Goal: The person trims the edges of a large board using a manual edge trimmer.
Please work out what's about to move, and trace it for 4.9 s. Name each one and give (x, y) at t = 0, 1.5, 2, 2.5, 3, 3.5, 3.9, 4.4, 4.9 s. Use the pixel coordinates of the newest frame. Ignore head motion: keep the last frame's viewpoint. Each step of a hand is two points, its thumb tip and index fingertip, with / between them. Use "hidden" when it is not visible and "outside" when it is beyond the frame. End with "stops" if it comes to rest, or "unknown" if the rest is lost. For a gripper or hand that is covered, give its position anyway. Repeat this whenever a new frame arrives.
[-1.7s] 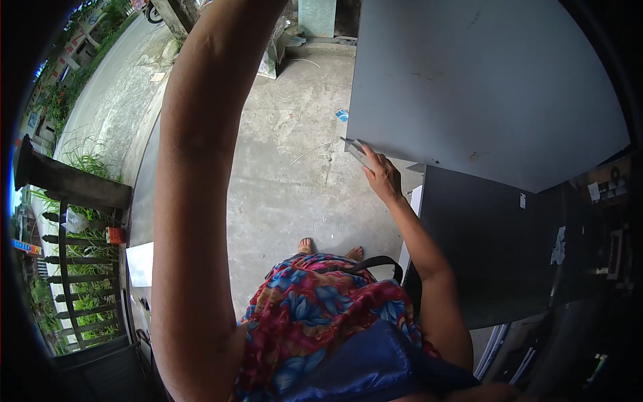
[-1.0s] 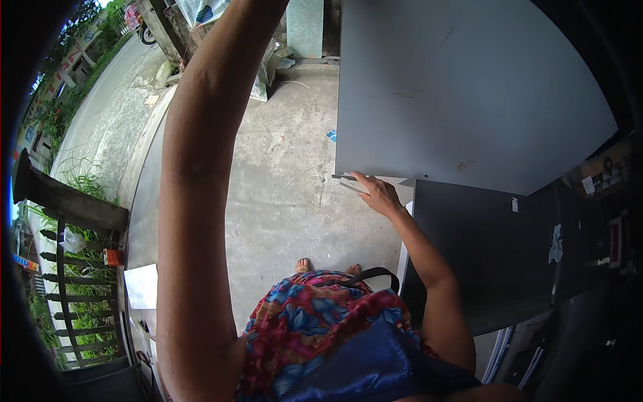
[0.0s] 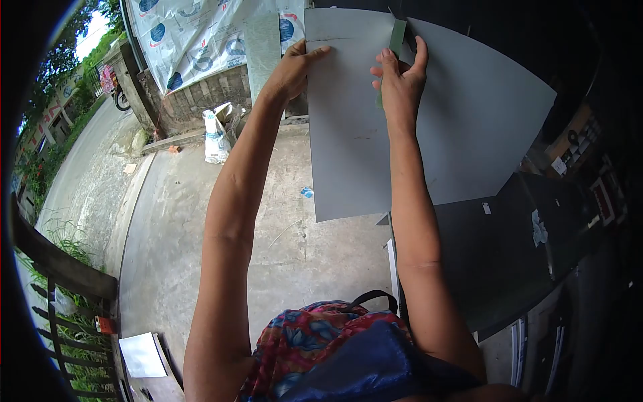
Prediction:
large gray board: (427, 121) (430, 120) (428, 118) (434, 125) (419, 121) (422, 115) (419, 110) (412, 109) (404, 113)
green block edge trimmer with blade: (392, 56) (333, 56) (323, 59) (353, 50) (514, 84) (537, 105) (546, 102) (549, 135) (540, 141)
left hand: (327, 47)/(332, 43) (333, 52)/(337, 47) (329, 52)/(334, 45) (328, 44)/(333, 45) (318, 32)/(313, 36) (297, 33)/(289, 37) (275, 36)/(276, 37) (260, 36)/(257, 37) (243, 36)/(240, 37)
right hand: (387, 52)/(417, 44) (327, 51)/(362, 34) (324, 52)/(352, 32) (348, 61)/(376, 33) (501, 83)/(521, 83) (529, 104)/(547, 102) (542, 107)/(556, 98) (550, 129)/(560, 138) (542, 136)/(549, 143)

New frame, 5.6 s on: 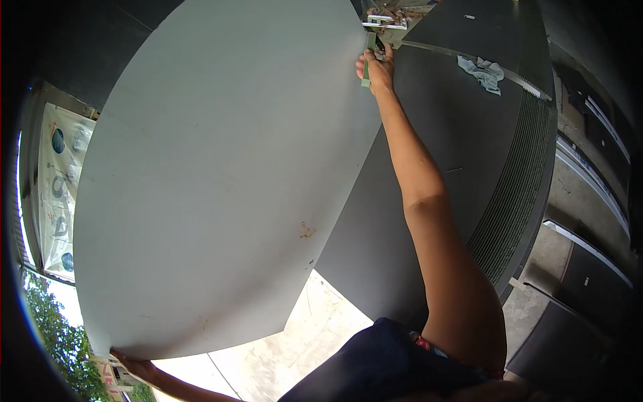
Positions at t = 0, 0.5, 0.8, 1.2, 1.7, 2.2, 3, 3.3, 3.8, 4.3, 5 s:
large gray board: (226, 186) (226, 186) (227, 185) (226, 186) (225, 185) (222, 190) (200, 247) (191, 282) (196, 261) (203, 257) (177, 293)
green block edge trimmer with blade: (369, 58) (383, 78) (387, 109) (372, 85) (367, 19) (371, 82) (180, 130) (118, 311) (342, 244) (422, 237) (432, 246)
left hand: (109, 352)/(110, 339) (109, 350)/(110, 339) (109, 350)/(111, 338) (110, 353)/(110, 339) (110, 355)/(109, 340) (110, 355)/(110, 340) (114, 347)/(112, 335) (112, 341)/(113, 331) (111, 333)/(113, 319) (110, 333)/(111, 321) (121, 361)/(116, 348)
right hand: (367, 56)/(385, 49) (381, 76)/(396, 72) (385, 100)/(396, 100) (372, 75)/(387, 78) (365, 13)/(383, 4) (372, 68)/(374, 67) (180, 71)/(186, 35) (119, 288)/(104, 240) (352, 253)/(365, 217) (428, 234)/(432, 209) (168, 0)/outside

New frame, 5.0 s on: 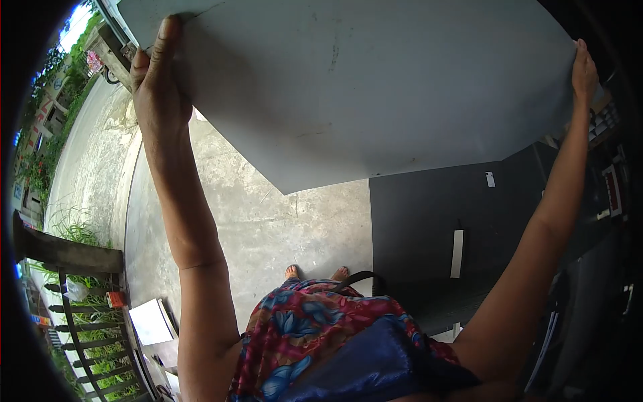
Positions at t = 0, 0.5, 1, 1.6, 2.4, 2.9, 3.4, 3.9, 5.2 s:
large gray board: (372, 75) (227, 71) (123, 102) (200, 54) (259, 5) outside outside outside (322, 16)
left hand: (163, 35)/(177, 17) (42, 190)/(43, 168) unknown

